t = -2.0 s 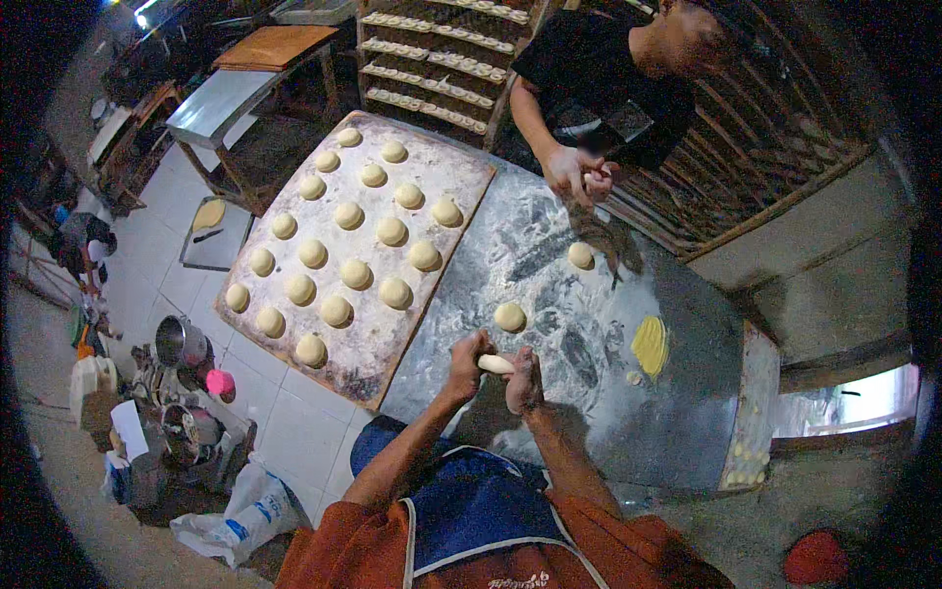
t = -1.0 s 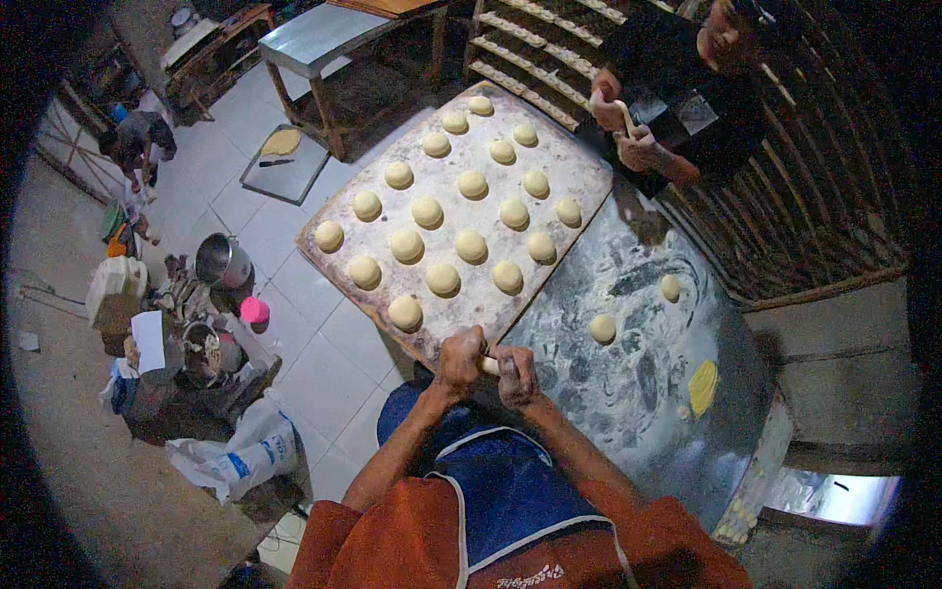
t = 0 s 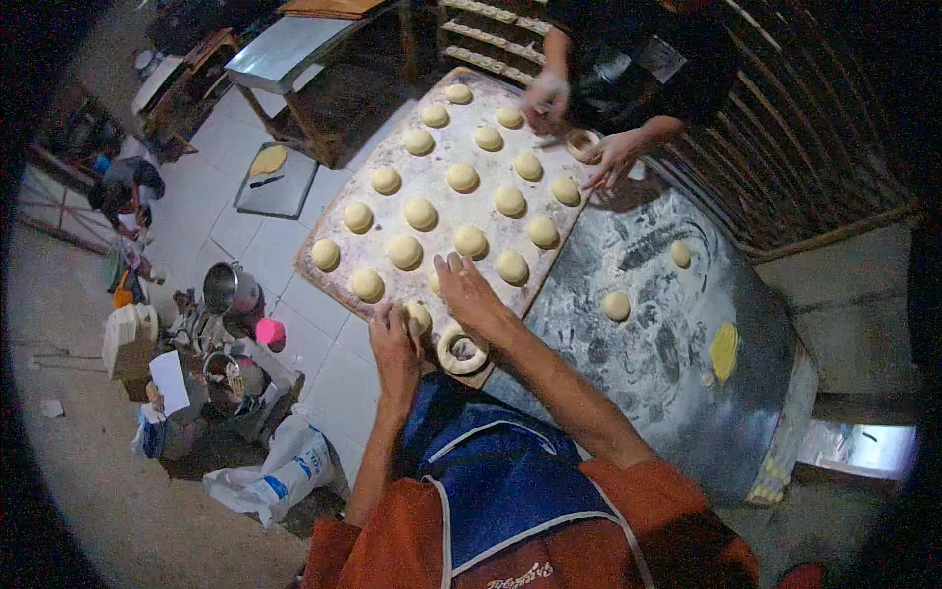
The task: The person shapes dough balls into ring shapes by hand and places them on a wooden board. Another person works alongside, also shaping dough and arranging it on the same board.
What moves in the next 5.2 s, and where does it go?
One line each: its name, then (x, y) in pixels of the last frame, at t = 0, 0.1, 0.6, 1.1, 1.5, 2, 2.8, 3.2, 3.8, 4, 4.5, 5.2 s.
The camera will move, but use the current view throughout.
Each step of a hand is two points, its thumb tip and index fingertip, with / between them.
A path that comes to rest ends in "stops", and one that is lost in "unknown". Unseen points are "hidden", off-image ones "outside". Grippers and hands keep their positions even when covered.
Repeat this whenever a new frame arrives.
pale dough ball: (415, 317) (417, 317) (579, 344) (624, 342) stops
pale dough piece: (440, 280) (439, 291) (624, 364) (641, 364) (660, 377) (648, 383) (608, 377) (602, 376) (573, 372) (555, 361) (508, 307) (497, 306)
pale dough ball: (469, 240) (469, 240) (469, 240) (469, 240) (469, 240) (469, 240) (469, 240) (469, 240) (469, 240) (469, 240) (469, 240) (458, 268)
left hand: (414, 326)/(402, 311) (414, 328)/(403, 313) (577, 353)/(572, 336) (639, 370)/(638, 357) (658, 371)/(653, 362) (644, 358)/(637, 352) (609, 347)/(607, 363) (606, 353)/(591, 355) (565, 336)/(556, 348) (545, 329)/(537, 344) (481, 290)/(479, 300) (480, 278)/(471, 264)
right hand: (447, 284)/(444, 267) (446, 294)/(443, 282) (613, 359)/(624, 346) (633, 371)/(650, 358) (657, 392)/(666, 362) (669, 365)/(644, 371) (619, 369)/(608, 369) (612, 370)/(599, 380) (587, 364)/(575, 373) (565, 360)/(557, 366) (510, 324)/(519, 305) (506, 279)/(511, 260)

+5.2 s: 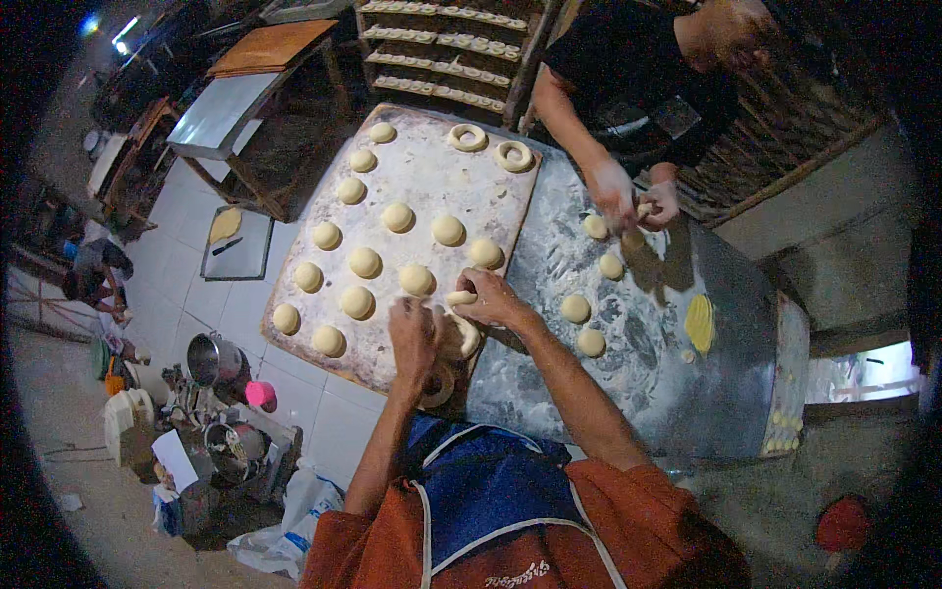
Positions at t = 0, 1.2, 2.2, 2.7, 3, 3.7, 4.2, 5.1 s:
pale dough ball: (411, 306) (601, 310) stops
pale dough piece: (462, 296) (648, 347) (636, 364) (594, 360) (573, 353) (497, 357) (389, 355) (382, 362)
pale dough piece: (356, 302) (356, 302) (356, 302) (356, 302) (356, 302) (356, 302) (356, 302) (393, 321)
left hand: (434, 311)/(423, 300) (643, 350)/(638, 341) (633, 346)/(629, 348) (577, 334)/(589, 343) (561, 332)/(559, 342) (494, 339)/(483, 343) (357, 351)/(365, 356) (340, 346)/(319, 341)
right hand: (460, 307)/(461, 286) (644, 358)/(656, 336) (641, 348)/(624, 348) (607, 345)/(587, 345) (581, 336)/(568, 334) (492, 338)/(504, 362) (403, 364)/(405, 337) (398, 334)/(393, 315)

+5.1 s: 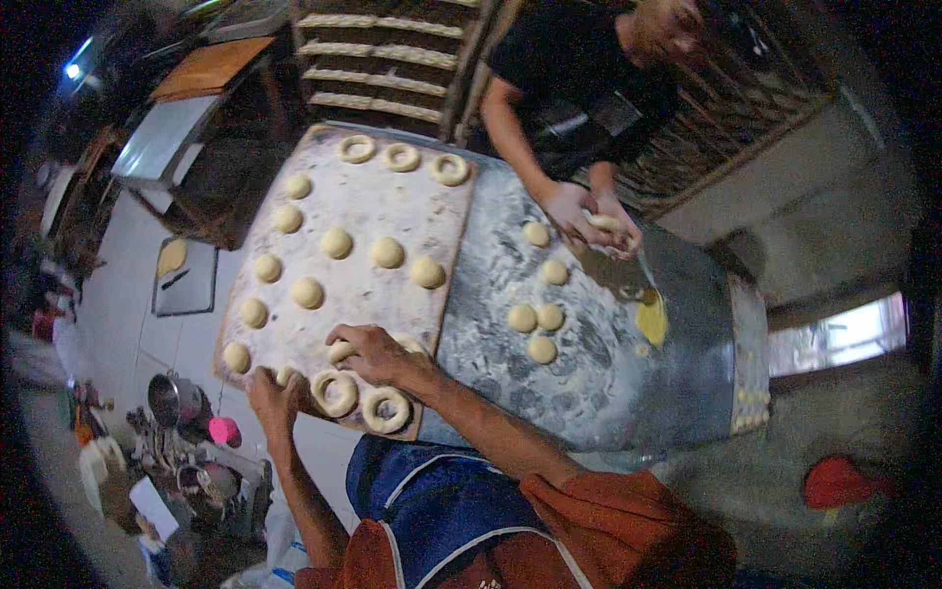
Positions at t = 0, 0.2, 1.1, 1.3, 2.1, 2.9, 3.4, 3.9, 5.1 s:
pale dough ball: (286, 378) (333, 368) (509, 353) stops
pale dough piece: (341, 350) (486, 361) (565, 387) (580, 393) (571, 382) (530, 392) (497, 386) (412, 387) (342, 342)
left hand: (294, 380)/(272, 376) (343, 368)/(330, 359) (569, 393)/(561, 388) (582, 391)/(573, 379) (550, 363)/(557, 368) (508, 361)/(518, 374) (473, 359)/(475, 376) (390, 367)/(398, 377) (247, 354)/(228, 351)
right hand: (348, 363)/(341, 344) (480, 372)/(482, 356) (566, 399)/(573, 380) (583, 405)/(586, 376) (585, 378)/(581, 380) (543, 378)/(544, 401) (488, 393)/(496, 392) (415, 383)/(412, 385) (305, 319)/(306, 300)

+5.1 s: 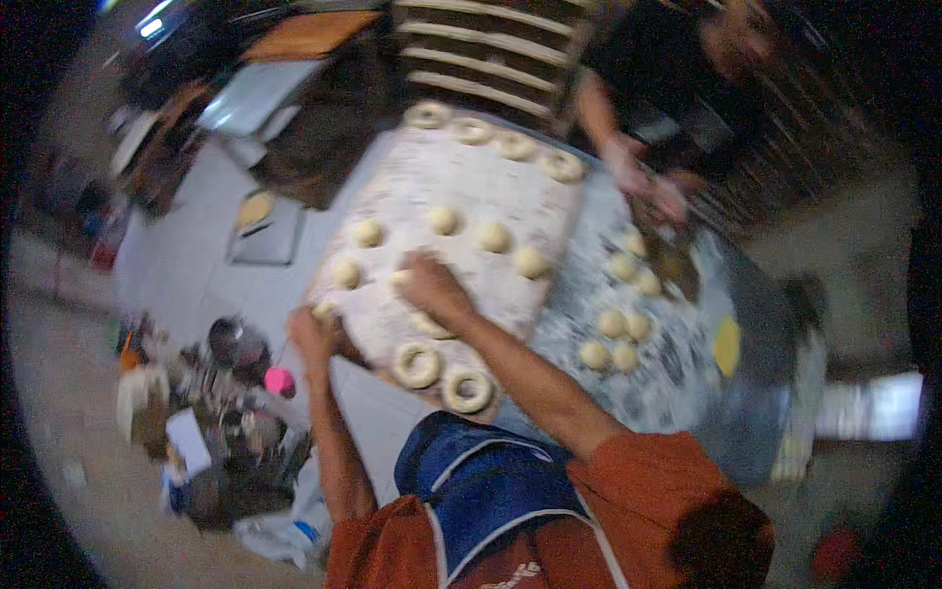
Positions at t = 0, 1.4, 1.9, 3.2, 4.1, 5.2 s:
pale dough ball: (324, 314) (600, 384) stops
pale dough piece: (403, 277) (653, 395) (655, 390) (558, 365) (371, 353) (369, 341)
pale dough piece: (346, 274) (346, 274) (346, 274) (346, 274) (346, 274) (572, 311)
left hand: (331, 312)/(311, 306) (645, 389)/(639, 382) (672, 378)/(658, 371) (531, 335)/(544, 354) (340, 339)/(353, 351) (328, 350)/(305, 339)
right hand: (402, 288)/(405, 269) (660, 408)/(661, 381) (651, 382)/(642, 385) (580, 351)/(551, 357) (368, 364)/(381, 357) (568, 318)/(577, 306)

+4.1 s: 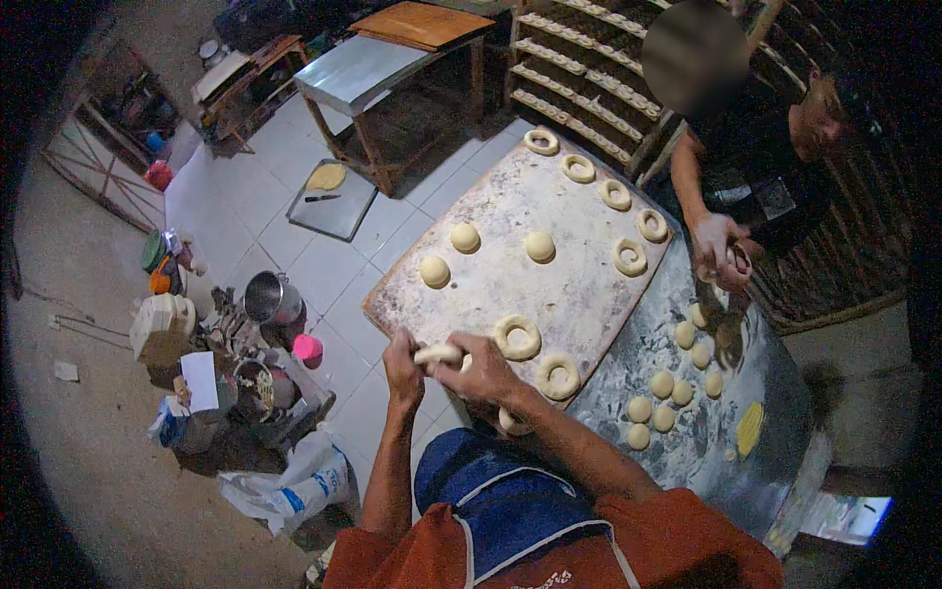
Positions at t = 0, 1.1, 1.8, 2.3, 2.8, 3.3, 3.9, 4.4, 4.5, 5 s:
pale dough piece: (434, 271) (631, 362) (672, 399) (697, 434) (678, 432) (656, 432) (641, 425) (610, 410) (605, 408) (526, 367)
left hand: (408, 333)/(418, 348) (396, 341)/(375, 324) (669, 405)/(667, 394) (693, 430)/(691, 416) (682, 422)/(678, 412) (654, 409)/(651, 417) (635, 390)/(631, 408) (605, 383)/(600, 398) (603, 385)/(594, 399) (510, 346)/(514, 357)
right hand: (438, 366)/(451, 362) (626, 368)/(636, 359) (672, 409)/(679, 389) (702, 444)/(707, 413) (695, 419)/(672, 415) (673, 420)/(657, 417) (643, 421)/(635, 415) (623, 410)/(615, 413) (610, 407)/(606, 403) (544, 366)/(539, 371)

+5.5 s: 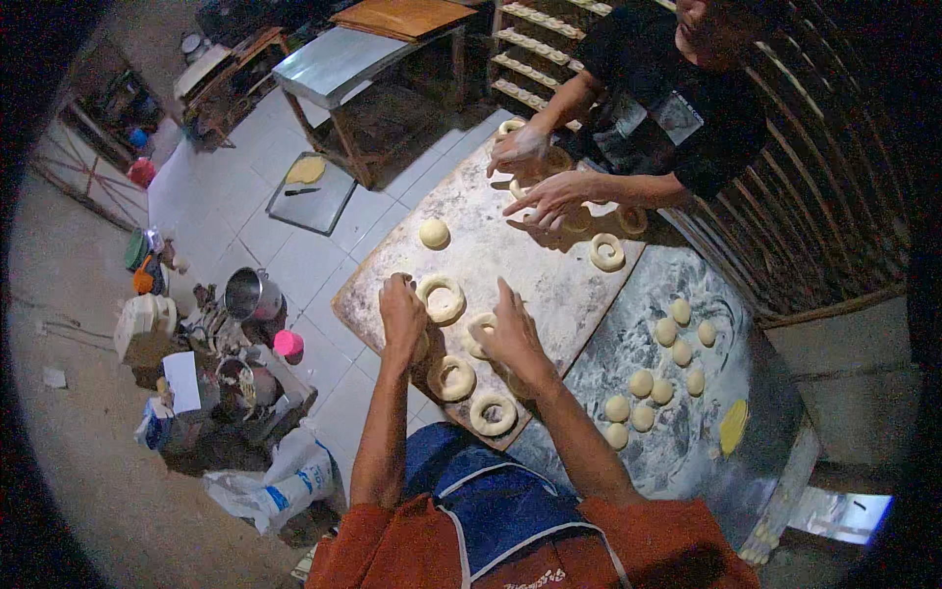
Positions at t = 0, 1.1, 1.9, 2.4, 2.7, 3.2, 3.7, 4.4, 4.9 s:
pale dough piece: (640, 383) (641, 403) (660, 444) (646, 436) (632, 434) (596, 422) (496, 369) (365, 304) (365, 304)
left hand: (417, 282)/(409, 278) (652, 415)/(646, 400) (660, 425)/(654, 417) (645, 416)/(639, 427) (618, 402)/(629, 418) (609, 399)/(596, 411) (473, 346)/(478, 359) (337, 299)/(337, 299) (352, 308)/(331, 298)
right hand: (477, 327)/(505, 279) (641, 418)/(667, 396) (699, 423)/(679, 444) (674, 431)/(647, 433) (657, 424)/(633, 437) (607, 406)/(589, 416) (498, 362)/(506, 370) (399, 322)/(409, 278) (593, 432)/(593, 417)

